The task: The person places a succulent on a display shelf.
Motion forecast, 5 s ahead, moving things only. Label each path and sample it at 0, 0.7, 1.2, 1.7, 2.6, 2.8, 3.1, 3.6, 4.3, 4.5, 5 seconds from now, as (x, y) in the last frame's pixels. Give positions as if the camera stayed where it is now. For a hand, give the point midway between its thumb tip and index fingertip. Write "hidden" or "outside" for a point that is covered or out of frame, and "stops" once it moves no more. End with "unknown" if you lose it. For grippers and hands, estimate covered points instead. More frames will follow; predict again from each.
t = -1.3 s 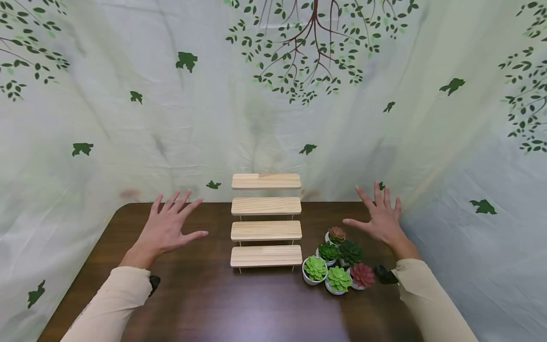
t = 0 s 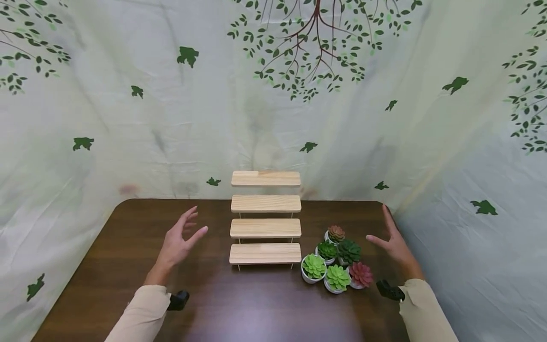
red succulent in round white pot: (360, 276) (360, 276) (360, 276) (360, 276) (360, 276) (360, 276) (361, 276) (365, 276) (369, 259) (363, 249) (343, 228)
left hand: (194, 218) (199, 236) (209, 247) (221, 250) (227, 252) stops
right hand: (368, 219) (366, 249) (359, 267) (353, 274) (349, 276) (349, 276) (349, 275) (356, 276) (360, 258) (354, 250) (335, 228)

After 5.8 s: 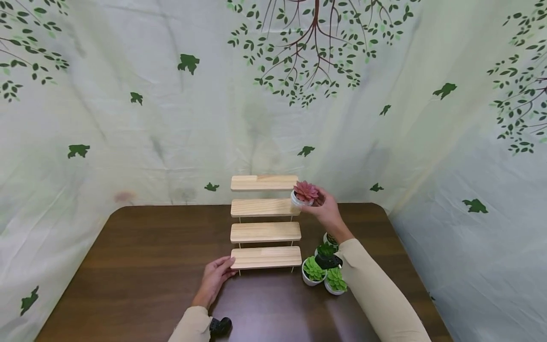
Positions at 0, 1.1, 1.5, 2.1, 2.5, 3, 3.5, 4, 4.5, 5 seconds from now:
red succulent in round white pot: (303, 195) (261, 175) (251, 174) (243, 173) stops
right hand: (296, 196) (251, 176) (243, 175) (235, 175) (247, 176) (273, 185) (296, 202) (326, 226) (340, 248) (341, 267)

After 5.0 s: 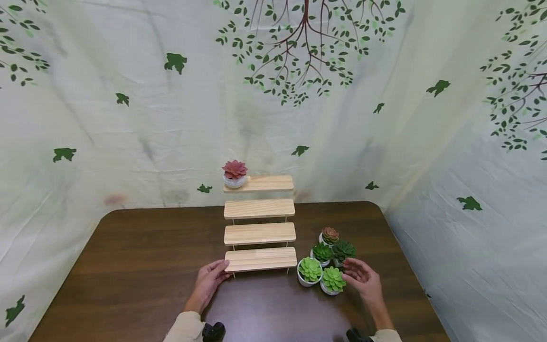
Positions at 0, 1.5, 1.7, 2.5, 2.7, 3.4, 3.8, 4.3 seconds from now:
light green succulent in round white pot: (332, 280) (332, 281) (333, 281) (341, 270) (343, 264) (334, 239) (327, 225) (316, 213)
right hand: (336, 267) (322, 281) (324, 279) (331, 272) (333, 265) (325, 238) (318, 225) (307, 213)

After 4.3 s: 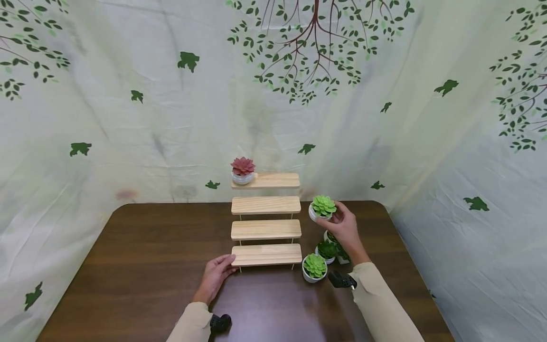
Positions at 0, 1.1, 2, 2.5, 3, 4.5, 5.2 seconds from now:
light green succulent in round white pot: (322, 209) (295, 182) (272, 171) stops
right hand: (313, 210) (286, 184) (264, 171) (260, 171) (260, 170) (307, 202) (331, 221)

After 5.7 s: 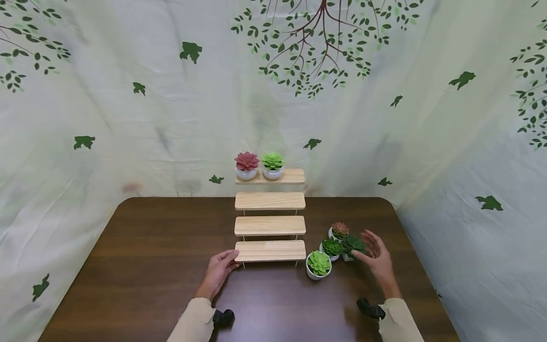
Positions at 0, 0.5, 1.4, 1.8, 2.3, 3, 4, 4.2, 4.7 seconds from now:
dark green succulent in square white pot: (352, 248) (352, 248) (356, 247) (359, 246) (359, 242) (363, 230) (343, 203) (337, 197) (322, 182)
right hand: (352, 240) (347, 248) (349, 250) (351, 250) (352, 247) (355, 233) (336, 206) (332, 199) (317, 185)

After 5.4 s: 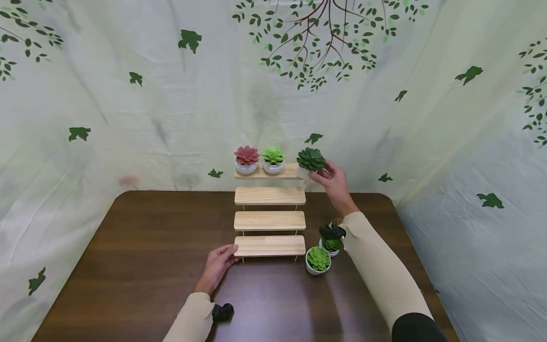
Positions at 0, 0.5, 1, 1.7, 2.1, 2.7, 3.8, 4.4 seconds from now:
dark green succulent in square white pot: (309, 162) (301, 161) (298, 159) stops
right hand: (304, 165) (297, 163) (296, 160) (298, 160) (305, 167) (323, 189) (336, 229) (336, 230)

